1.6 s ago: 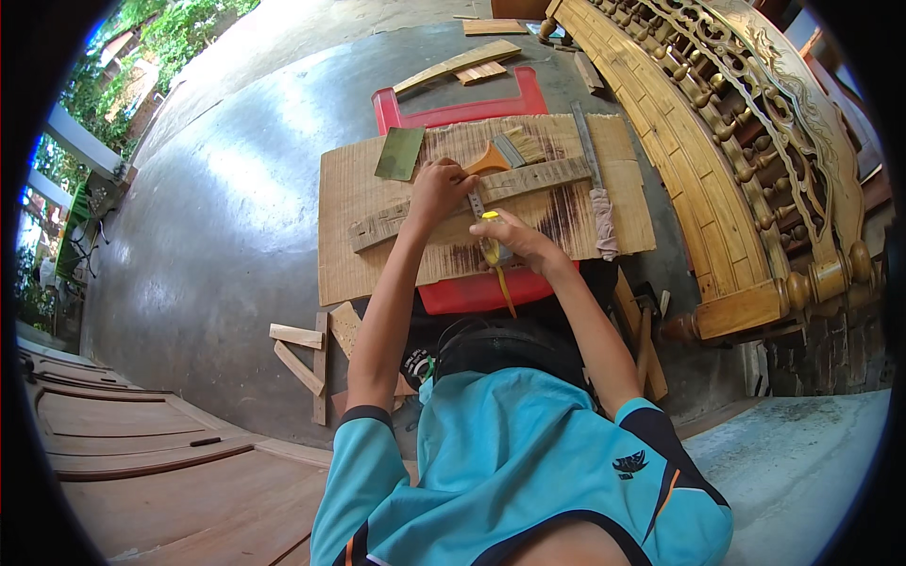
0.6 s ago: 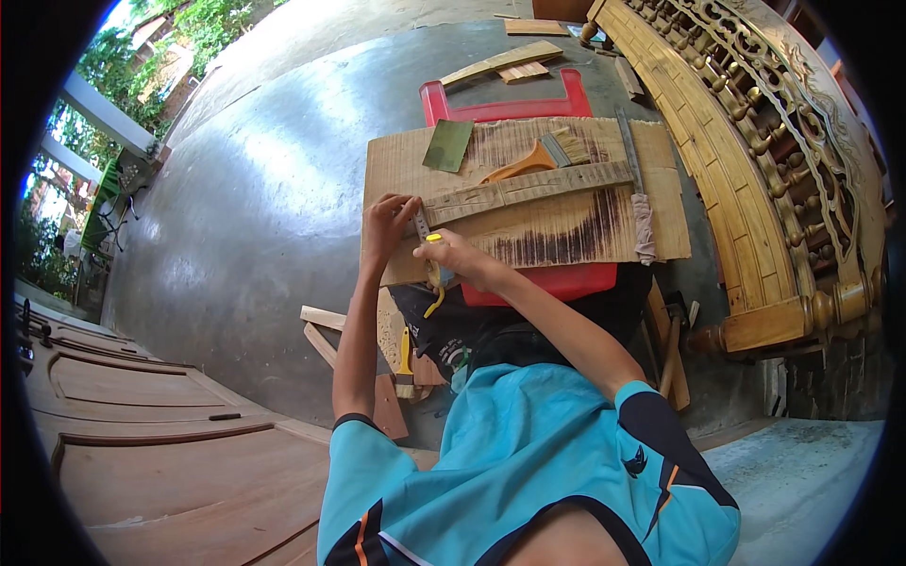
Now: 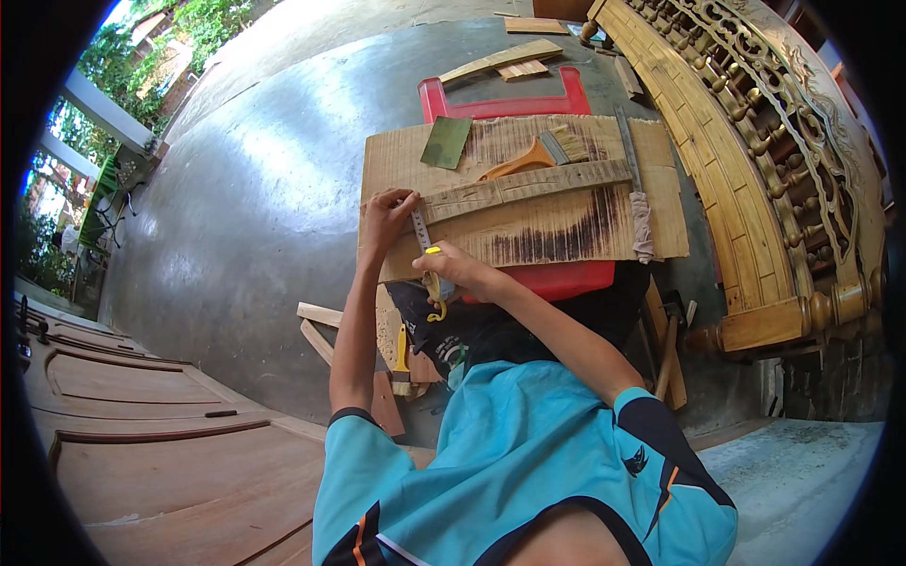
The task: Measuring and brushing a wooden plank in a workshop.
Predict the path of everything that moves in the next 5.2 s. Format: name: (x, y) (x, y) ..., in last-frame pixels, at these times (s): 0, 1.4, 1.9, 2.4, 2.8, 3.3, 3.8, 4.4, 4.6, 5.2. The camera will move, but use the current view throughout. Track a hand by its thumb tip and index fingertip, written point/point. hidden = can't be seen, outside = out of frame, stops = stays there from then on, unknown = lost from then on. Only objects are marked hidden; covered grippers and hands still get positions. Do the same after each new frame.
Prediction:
long wooden plank: (507, 190) (513, 188) (510, 186) (512, 181) (512, 184) (511, 186) (512, 186) (532, 182) (548, 158) (535, 134)
yellow tape measure: (435, 275) (563, 255) (550, 256) (565, 245) (566, 249) (563, 255) (581, 241) (616, 251) (650, 212) (591, 148)
left hand: (416, 195)/(411, 194) (501, 195)/(489, 185) (502, 190)/(505, 166) (508, 199)/(521, 171) (509, 197)/(519, 172) (513, 198)/(522, 172) (512, 199)/(506, 175) (525, 199)/(529, 179) (513, 179)/(528, 160) (499, 177)/(520, 168)
right hand: (414, 262)/(424, 260) (552, 244)/(545, 239) (544, 231)/(532, 241) (559, 222)/(538, 230) (565, 220)/(537, 231) (566, 225)/(542, 237) (578, 214)/(557, 212) (617, 235)/(596, 208) (674, 189)/(633, 156) (616, 112)/(580, 88)

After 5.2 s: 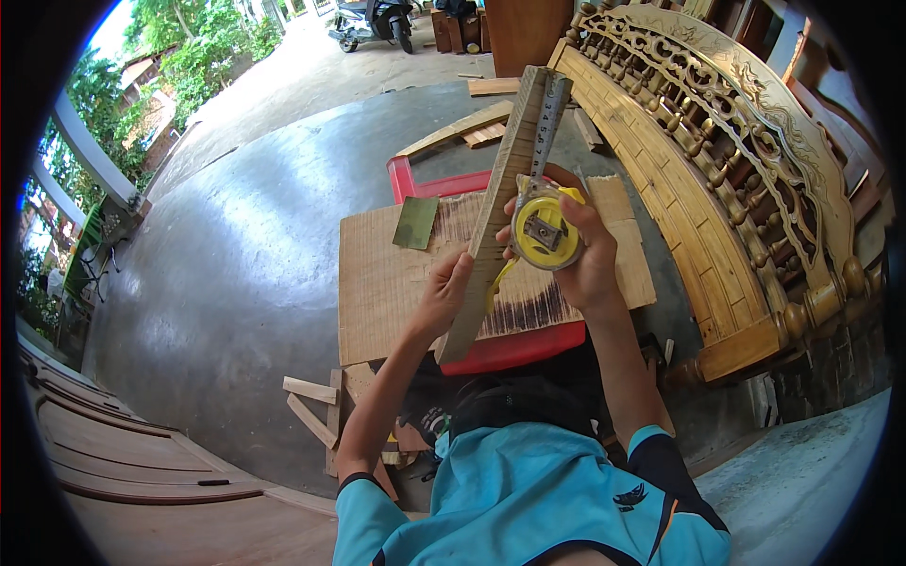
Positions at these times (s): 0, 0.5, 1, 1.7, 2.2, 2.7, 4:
long wooden plank: (497, 212) (452, 217) (411, 240) (412, 243) (406, 241) (411, 261) (412, 259)
yellow tape measure: (546, 229) (488, 268) (481, 325) (503, 337) (520, 337) (523, 321) (531, 334)
left hand: (466, 257)/(486, 246) (429, 230)/(466, 235) (378, 231)/(414, 224) (388, 219)/(402, 216) (380, 226)/(394, 221) (383, 253)/(395, 246) (388, 249)/(398, 244)
right hand: (567, 193)/(534, 170) (483, 235)/(479, 234) (463, 302)/(472, 303) (486, 321)/(499, 321) (506, 321)/(511, 321) (512, 298)/(513, 304) (523, 325)/(523, 320)

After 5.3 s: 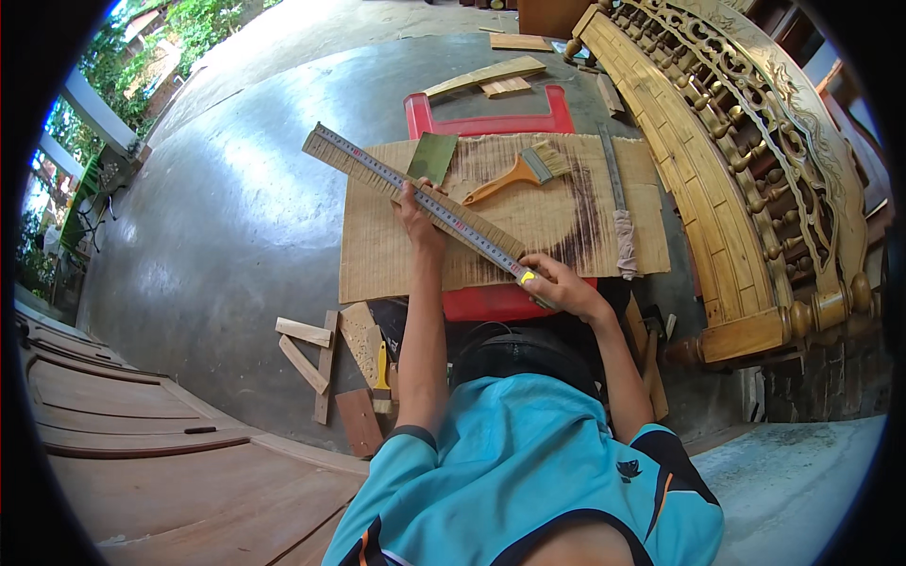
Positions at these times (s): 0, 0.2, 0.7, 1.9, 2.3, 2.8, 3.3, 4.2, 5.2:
yellow tape measure: (537, 287) (549, 289) (550, 283) (551, 286) (552, 283) (549, 282) (546, 264) (544, 266) (540, 270)
right hand: (526, 282)/(520, 267) (539, 280)/(522, 268) (541, 263)/(524, 263) (541, 259)/(520, 271) (541, 254)/(521, 266) (540, 260)/(524, 265) (537, 257)/(532, 240) (535, 261)/(531, 243) (533, 267)/(531, 244)

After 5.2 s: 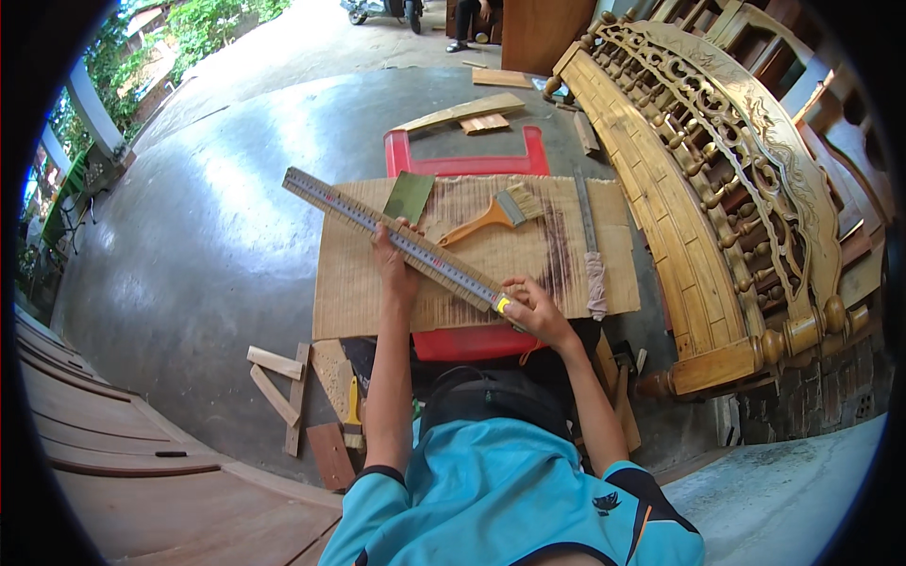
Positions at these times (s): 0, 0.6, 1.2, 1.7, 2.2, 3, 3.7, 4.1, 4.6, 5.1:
yellow tape measure: (511, 311) (511, 312) (506, 315) (501, 318) (457, 292) (410, 255) (629, 252) (617, 242) (602, 238) (611, 248)
paintbrush with orange handle: (497, 214) (497, 214) (497, 214) (497, 214) (497, 214) (497, 214) (497, 214) (497, 214) (497, 214) (497, 234)
left hand: (376, 225)/(395, 223) (381, 225)/(394, 225) (375, 227)/(397, 223) (375, 227)/(398, 224) (380, 225)/(402, 224) (381, 223)/(405, 220) (363, 229)/(402, 222) (378, 222)/(402, 224) (350, 236)/(389, 221) (351, 236)/(399, 229)
right hand: (505, 309)/(503, 285) (503, 322)/(504, 281) (498, 313)/(498, 281) (491, 314)/(489, 293) (444, 288)/(449, 274) (411, 245)/(410, 245) (613, 247)/(641, 216) (599, 240)/(621, 215) (588, 236)/(610, 211) (505, 239)/(494, 215)

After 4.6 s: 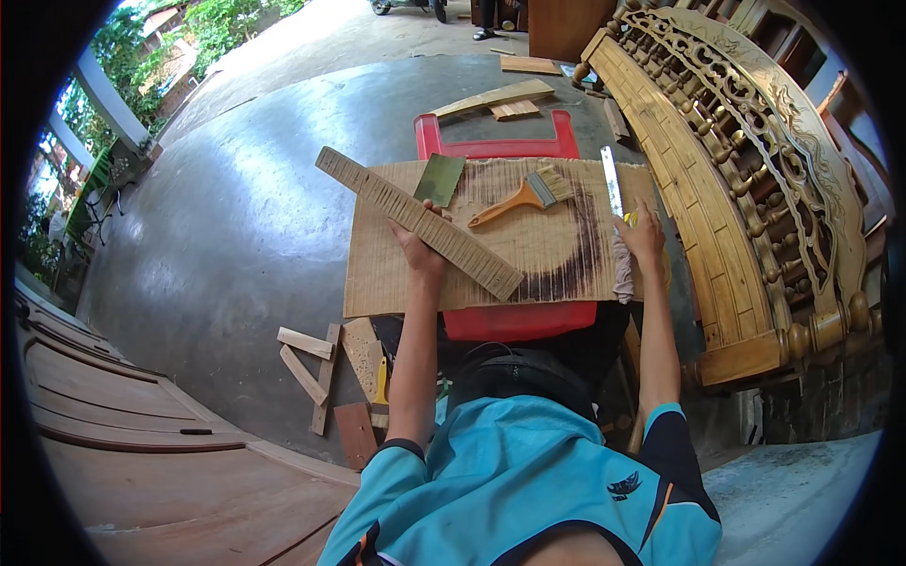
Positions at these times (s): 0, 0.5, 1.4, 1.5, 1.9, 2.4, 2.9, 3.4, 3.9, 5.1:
long wooden plank: (420, 222) (421, 222) (414, 226) (412, 225) (411, 222) (412, 221) (413, 214) (437, 221) (447, 225) (433, 221)
paintbrush with orange handle: (527, 194) (528, 215) (519, 251) (503, 260) (483, 228) (441, 230) (462, 188) (434, 206) (388, 218) (306, 209)
left hand: (382, 217)/(421, 203) (383, 217)/(430, 210) (393, 211)/(410, 205) (397, 209)/(413, 208) (405, 206)/(412, 202) (378, 227)/(411, 199) (402, 213)/(422, 192) (381, 218)/(417, 193) (389, 219)/(417, 197) (386, 229)/(417, 212)
right hand: (618, 220)/(639, 196) (536, 221)/(525, 198) (514, 247)/(512, 241) (497, 274)/(489, 270) (476, 226)/(472, 216) (440, 226)/(433, 211) (455, 190)/(448, 175) (439, 215)/(432, 196) (387, 219)/(385, 206) (303, 223)/(298, 221)

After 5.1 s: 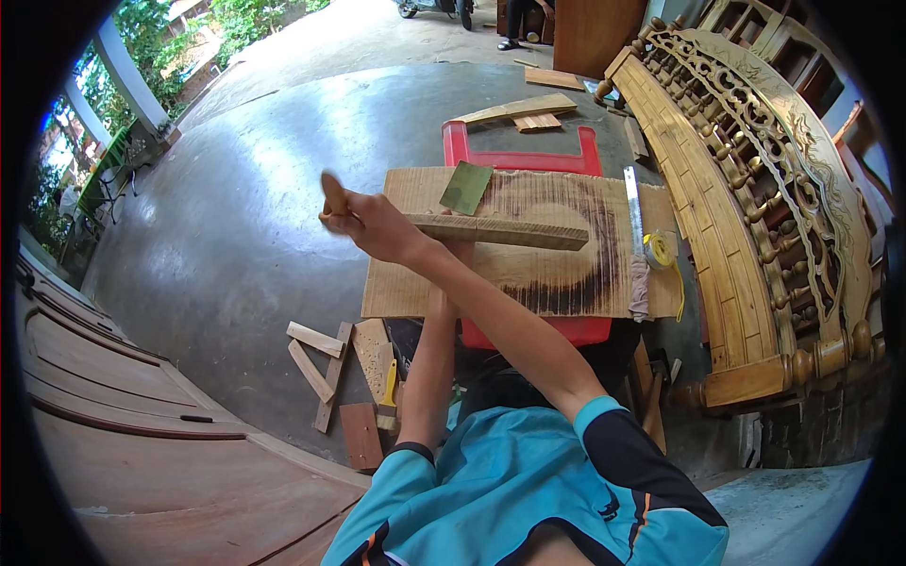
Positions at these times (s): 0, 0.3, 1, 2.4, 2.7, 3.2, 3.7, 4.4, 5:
paintbrush with orange handle: (337, 205) (310, 230) (346, 179) (626, 258) (560, 254) (530, 240) (426, 236) (523, 223) (609, 224)
left hand: (409, 232)/(441, 218) (402, 231)/(435, 213) (410, 221)/(432, 215) (397, 225)/(425, 200) (396, 223)/(425, 199) (399, 227)/(432, 194) (398, 238)/(434, 203) (392, 232)/(435, 199) (386, 245)/(428, 215)
right hand: (330, 218)/(325, 216) (318, 245)/(308, 242) (324, 193)/(335, 175) (615, 252)/(618, 242) (555, 252)/(552, 241) (524, 242)/(521, 228) (428, 248)/(421, 232) (529, 234)/(522, 220) (601, 228)/(597, 217)

